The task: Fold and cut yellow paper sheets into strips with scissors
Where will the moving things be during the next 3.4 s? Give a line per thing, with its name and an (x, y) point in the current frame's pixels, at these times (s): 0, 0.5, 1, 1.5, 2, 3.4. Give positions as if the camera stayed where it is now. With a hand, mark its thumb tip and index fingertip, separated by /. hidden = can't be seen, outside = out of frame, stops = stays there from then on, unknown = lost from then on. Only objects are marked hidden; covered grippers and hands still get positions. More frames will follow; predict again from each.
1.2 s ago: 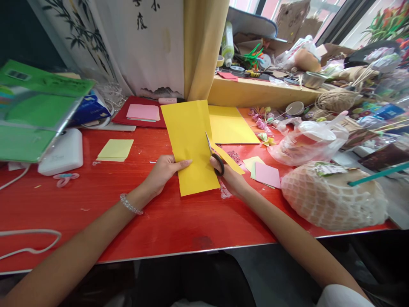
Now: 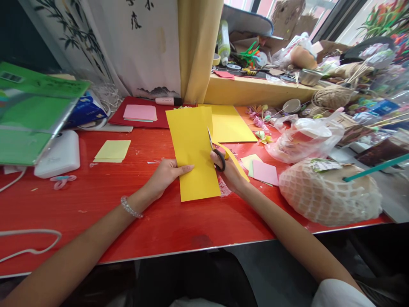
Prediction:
yellow paper sheet: (194, 153) (197, 158) (198, 160) (198, 160) (199, 163) (201, 166)
black-handled scissors: (214, 149) (217, 147) (219, 146) (218, 147) (220, 146) (227, 142)
left hand: (196, 166)/(197, 165) (200, 169)/(201, 168) (201, 171)/(202, 170) (201, 172)/(202, 170) (203, 174)/(204, 173) (202, 176)/(204, 175)
right hand: (208, 152)/(210, 163) (214, 148)/(207, 156) (215, 148)/(216, 162) (214, 149)/(214, 160) (215, 148)/(215, 158) (227, 139)/(216, 147)

